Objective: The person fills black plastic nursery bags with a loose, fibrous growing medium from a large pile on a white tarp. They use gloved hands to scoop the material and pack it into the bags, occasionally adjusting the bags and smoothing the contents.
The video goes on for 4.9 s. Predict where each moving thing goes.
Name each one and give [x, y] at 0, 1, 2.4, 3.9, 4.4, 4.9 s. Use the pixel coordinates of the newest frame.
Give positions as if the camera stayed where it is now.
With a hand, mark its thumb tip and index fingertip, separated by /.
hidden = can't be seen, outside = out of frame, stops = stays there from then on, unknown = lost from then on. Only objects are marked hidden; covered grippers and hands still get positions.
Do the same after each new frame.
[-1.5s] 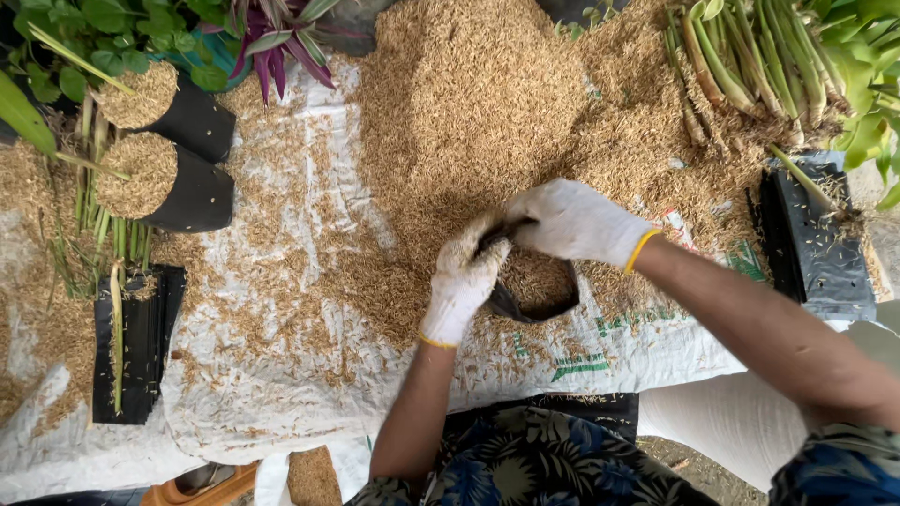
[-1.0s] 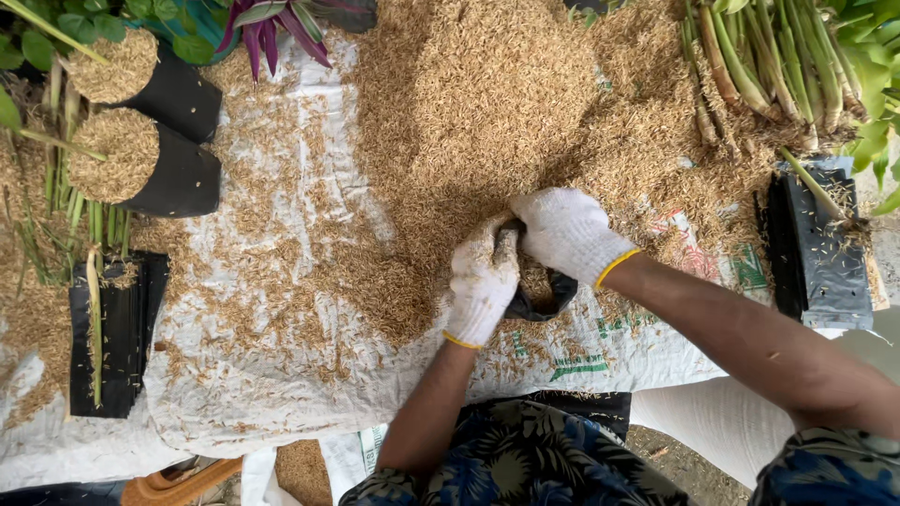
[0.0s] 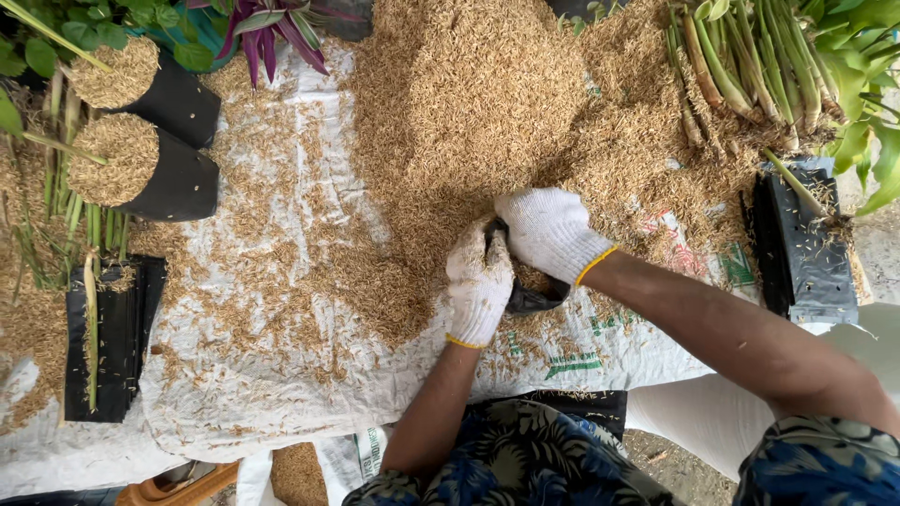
left hand: [495, 228]/[498, 217] [496, 229]/[496, 220] [516, 216]/[512, 203] [510, 214]/[510, 204] [510, 231]/[500, 215] [499, 222]/[503, 215]
right hand: [506, 225]/[514, 223] [512, 222]/[505, 216] [525, 227]/[525, 219] [511, 222]/[526, 223] [512, 241]/[520, 224] [508, 221]/[513, 220]

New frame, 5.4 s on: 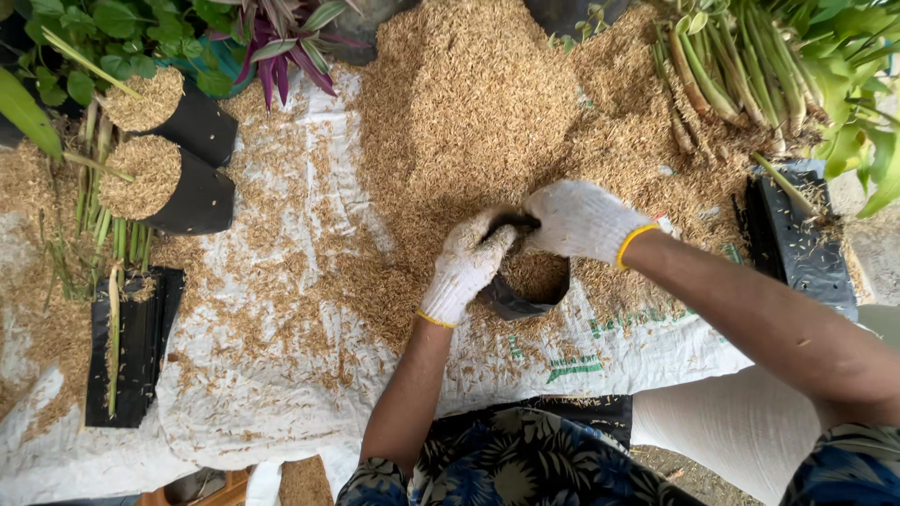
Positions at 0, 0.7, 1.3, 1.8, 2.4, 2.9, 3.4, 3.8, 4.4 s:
open black plastic nursery bag: [529, 273] [519, 275] [513, 267] [517, 263] [512, 263] [528, 276] [534, 278] [517, 269] [510, 269]
left hand: [514, 225]/[511, 205] [468, 280]/[452, 244] [455, 269]/[421, 214] [457, 249]/[455, 201] [452, 235]/[446, 198] [491, 225]/[492, 191] [547, 282]/[545, 221] [506, 266]/[485, 195] [505, 270]/[474, 197]
right hand: [518, 236]/[545, 233] [533, 230]/[513, 225] [569, 232]/[566, 207] [547, 213]/[538, 217] [564, 229]/[545, 218] [568, 232]/[551, 220] [596, 241]/[580, 225] [532, 253]/[553, 200] [520, 240]/[510, 197]

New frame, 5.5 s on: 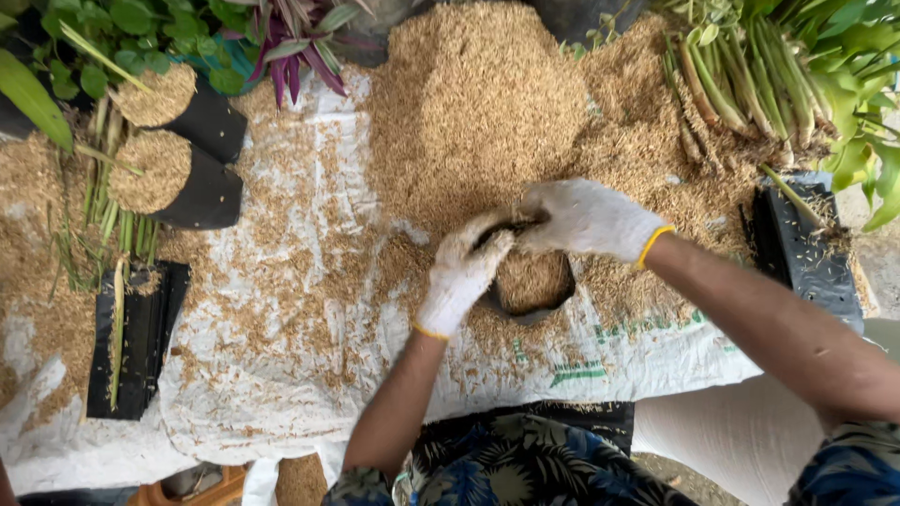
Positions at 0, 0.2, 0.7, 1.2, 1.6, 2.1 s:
left hand: [514, 230]/[521, 215] [527, 232]/[534, 218] [499, 247]/[494, 240] [526, 232]/[526, 219] [513, 239]/[518, 223] [510, 228]/[515, 222]
right hand: [525, 246]/[530, 226] [536, 246]/[545, 235] [512, 244]/[520, 237] [514, 237]/[529, 240] [531, 246]/[540, 232] [510, 233]/[522, 231]

